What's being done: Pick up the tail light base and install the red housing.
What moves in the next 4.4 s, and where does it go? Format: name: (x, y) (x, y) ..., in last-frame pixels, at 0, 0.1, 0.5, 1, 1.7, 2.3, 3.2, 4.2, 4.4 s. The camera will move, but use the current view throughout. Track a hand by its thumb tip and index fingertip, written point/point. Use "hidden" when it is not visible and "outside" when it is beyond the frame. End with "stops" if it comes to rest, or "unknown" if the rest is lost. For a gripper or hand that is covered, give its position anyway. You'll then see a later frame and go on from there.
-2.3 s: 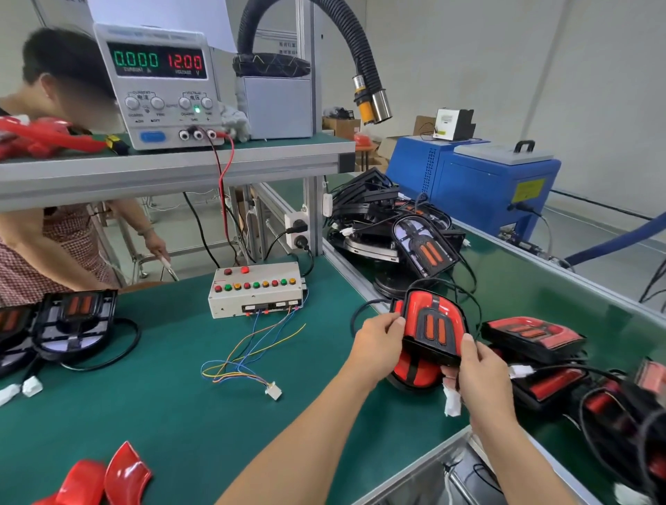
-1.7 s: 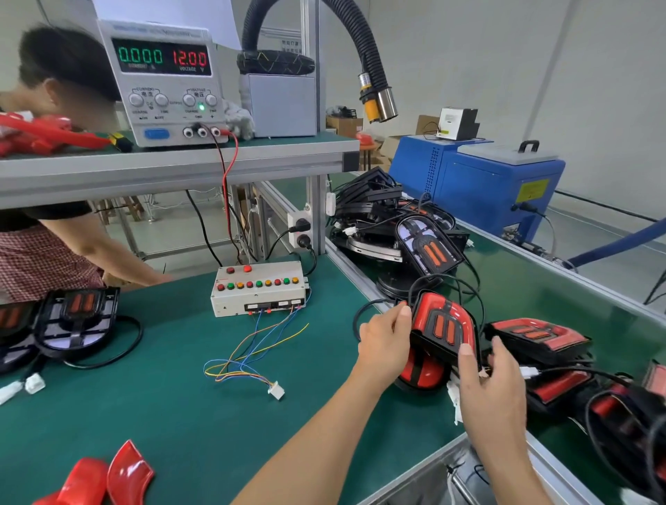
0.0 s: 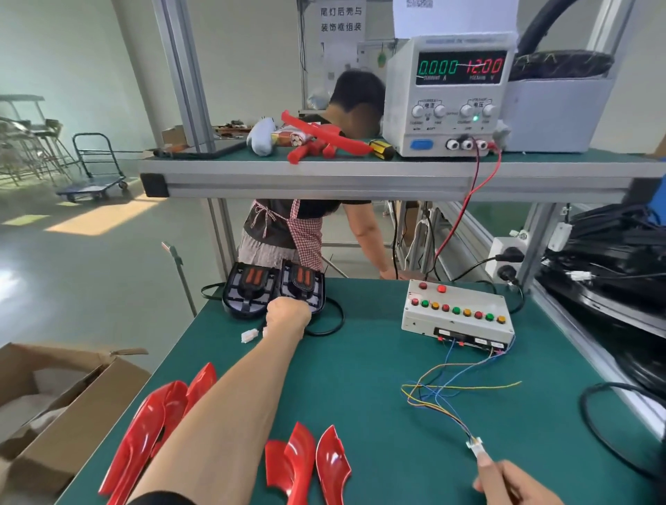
black tail light base with cable: hidden (304, 285) (304, 296) (334, 315) (435, 436) (427, 466) (430, 503) outside outside
curved red plastic housing: (332, 463) (332, 463) (332, 463) (332, 463) (332, 463) (332, 463) (334, 457) (452, 460) (457, 464)
white test connector with coloured wires: hidden (477, 448) (479, 450) (484, 454) (505, 461) (525, 467) stops

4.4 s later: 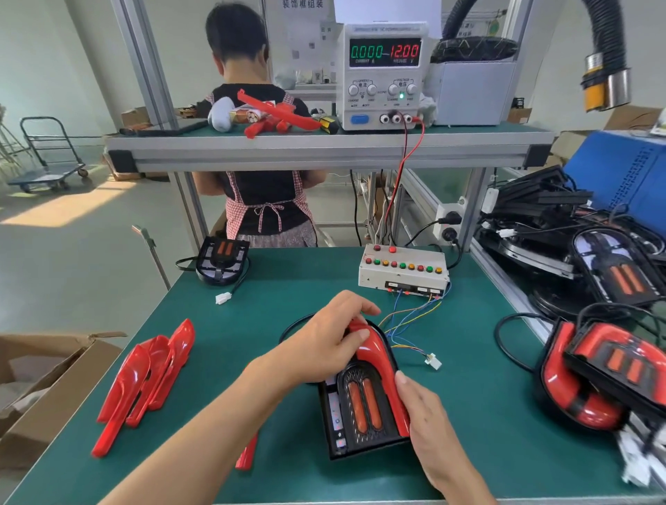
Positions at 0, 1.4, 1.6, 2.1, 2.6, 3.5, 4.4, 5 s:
black tail light base with cable: (361, 394) (345, 385) (347, 389) (348, 393) (350, 398) (346, 396) (360, 402) (361, 402)
curved red plastic housing: (381, 361) (359, 352) (359, 355) (357, 357) (356, 359) (351, 358) (374, 370) (375, 371)
left hand: (363, 328)/(377, 311) (341, 324)/(342, 334) (340, 329)/(339, 342) (341, 333)/(341, 343) (333, 338)/(336, 345) (326, 340)/(333, 340) (353, 349)/(349, 338) (358, 347)/(352, 337)
right hand: (393, 371)/(367, 379) (391, 382)/(373, 365) (386, 383)/(374, 369) (384, 384)/(373, 365) (385, 385)/(375, 370) (381, 391)/(373, 378) (339, 336)/(331, 342) (342, 338)/(334, 341)

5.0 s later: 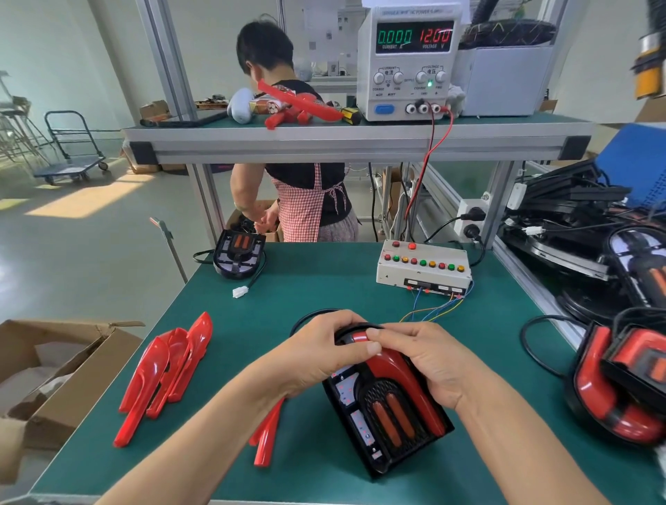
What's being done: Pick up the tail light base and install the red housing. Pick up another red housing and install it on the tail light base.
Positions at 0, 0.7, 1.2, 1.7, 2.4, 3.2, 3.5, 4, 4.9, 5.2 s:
black tail light base with cable: (385, 404) (380, 396) (386, 407) (394, 397) (393, 398) (391, 396) (391, 398) (391, 395) stops
curved red plastic housing: (398, 372) (383, 355) (390, 360) (405, 358) stops
curved red plastic housing: (195, 350) (195, 350) (195, 350) (195, 350) (199, 338) (290, 326) (333, 338) (356, 361) (365, 362) (364, 361)
left hand: (382, 347)/(375, 337) (365, 347)/(363, 329) (371, 353)/(372, 335) (309, 323)/(313, 325) (188, 360)/(185, 350) (261, 318)/(286, 339) (331, 354)/(330, 367) (367, 385)/(348, 386) (380, 394)/(355, 421) (386, 397)/(350, 418)
right hand: (365, 337)/(356, 340) (389, 368)/(381, 368) (398, 371)/(388, 380) (411, 376)/(400, 376) (409, 376)/(402, 382) (410, 380)/(399, 375) (409, 378)/(398, 378) (410, 377)/(398, 376) stops

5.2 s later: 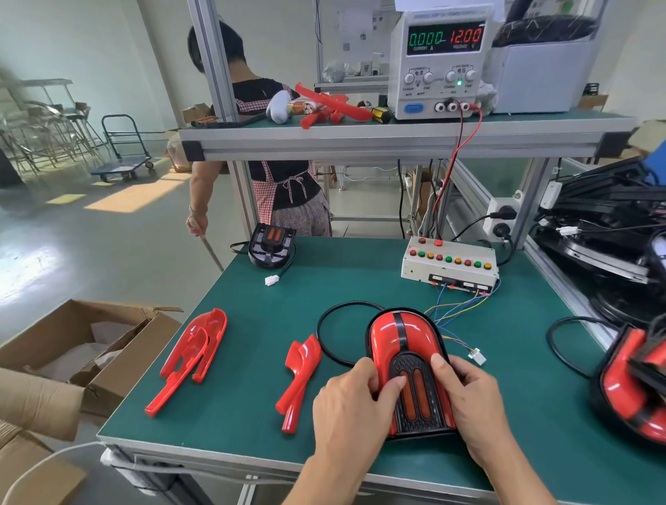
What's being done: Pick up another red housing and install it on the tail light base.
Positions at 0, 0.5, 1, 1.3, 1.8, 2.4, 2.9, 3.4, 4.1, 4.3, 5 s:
black tail light base with cable: (411, 375) (412, 375) (408, 336) (409, 335) (408, 337) (404, 338) (395, 347) (407, 365) (413, 368) (413, 366) (416, 362)
curved red plastic housing: (425, 342) (427, 341) (415, 304) (414, 304) (414, 306) (408, 307) (407, 316) (431, 367) (435, 341) (434, 332) (439, 325)
curved red plastic housing: (385, 344) (386, 346) (370, 322) (368, 321) (372, 326) (367, 328) (365, 336) (384, 359) (392, 355) (390, 346) (395, 339)
left hand: (405, 378)/(369, 394) (407, 384)/(391, 379) (404, 348)/(394, 353) (396, 333)/(394, 335) (356, 301)/(381, 308) (362, 297)/(375, 303) (358, 298)/(359, 303) (386, 321)/(390, 325) (393, 328)/(400, 323) (391, 357)/(397, 345) (393, 383)/(388, 345)
right hand: (432, 358)/(420, 357) (440, 356)/(428, 359) (394, 382)/(394, 383) (397, 383)/(397, 383) (394, 385)/(396, 387) (389, 381)/(394, 389) (427, 371)/(446, 358) (387, 318)/(389, 307) (399, 325)/(406, 306) (396, 339)/(407, 307) (401, 320)/(414, 301)

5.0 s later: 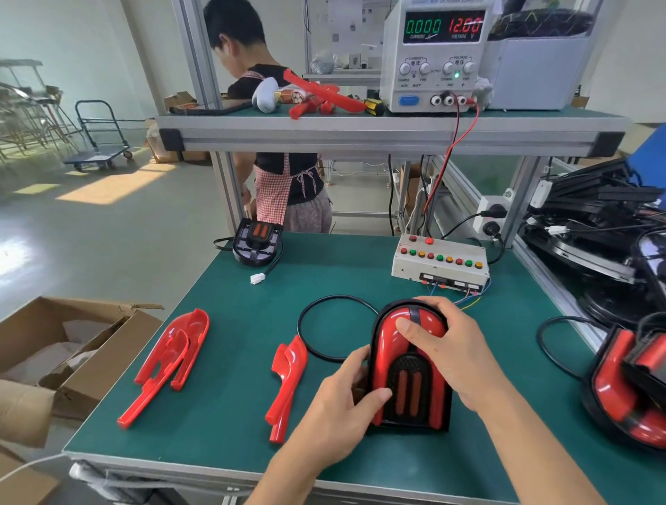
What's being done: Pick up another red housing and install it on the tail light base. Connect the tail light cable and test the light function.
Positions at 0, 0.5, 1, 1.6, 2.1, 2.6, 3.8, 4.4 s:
black tail light base with cable: (410, 368) (419, 371) (491, 405) (525, 433) (509, 420) (519, 396) stops
curved red plastic housing: (434, 329) (445, 357) (529, 404) (561, 437) (542, 440) hidden hidden hidden
curved red plastic housing: (388, 344) (396, 344) (468, 364) (493, 395) (484, 387) (482, 404) stops
white test connector with coloured wires: (471, 358) (471, 358) (471, 358) (471, 358) (471, 358) (425, 324) (396, 313) (415, 302)
left hand: (386, 389)/(380, 349) (387, 397)/(388, 364) (396, 387)/(410, 387) (410, 409)/(405, 412) (437, 365)/(421, 369) (427, 305)/(433, 326) (397, 311)/(405, 305) (418, 304)/(422, 301)
right hand: (396, 324)/(408, 303) (408, 317)/(415, 306) (508, 331)/(495, 329) (533, 362)/(542, 385) (520, 370)/(536, 364) (465, 346)/(461, 345) (461, 330)/(459, 325) (464, 330)/(462, 328)

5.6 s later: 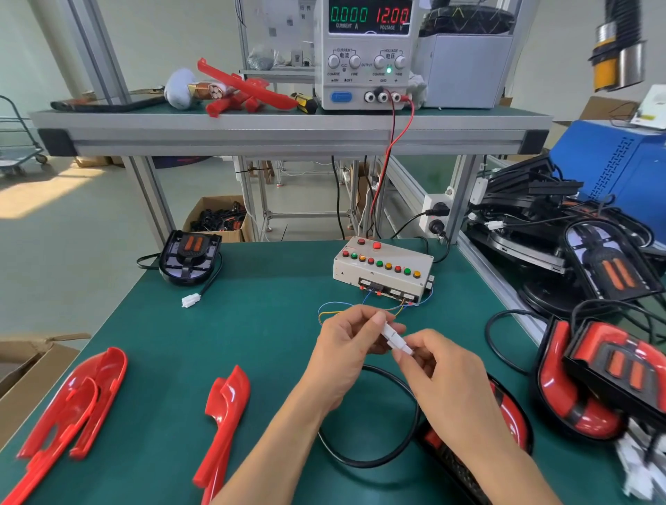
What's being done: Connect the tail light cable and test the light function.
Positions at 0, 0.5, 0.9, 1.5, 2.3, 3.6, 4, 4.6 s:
black tail light base with cable: (489, 432) (489, 432) (489, 432) (489, 432) (489, 432) (477, 429) (479, 421) (462, 413)
curved red plastic housing: (512, 416) (512, 416) (512, 416) (512, 416) (512, 416) (512, 424) (512, 420) (492, 404)
curved red plastic housing: (433, 438) (433, 438) (433, 438) (433, 438) (433, 438) (457, 401) (458, 399) (433, 390)
white test connector with coloured wires: (387, 332) (383, 334) (397, 332) (389, 345) (389, 349) (400, 384) (400, 384) (394, 389)
left hand: (379, 317)/(390, 322) (376, 321)/(391, 329) (388, 337)/(399, 315) (371, 353)/(393, 338) (369, 360)/(392, 346) (388, 320)/(392, 315) (381, 317)/(390, 309) (394, 359)/(382, 366)
right hand: (395, 351)/(399, 356) (391, 352)/(395, 350) (397, 345)/(407, 355) (392, 359)/(409, 379) (387, 370)/(405, 384) (502, 439)/(510, 471) (504, 442)/(510, 459) (499, 418)/(500, 416)

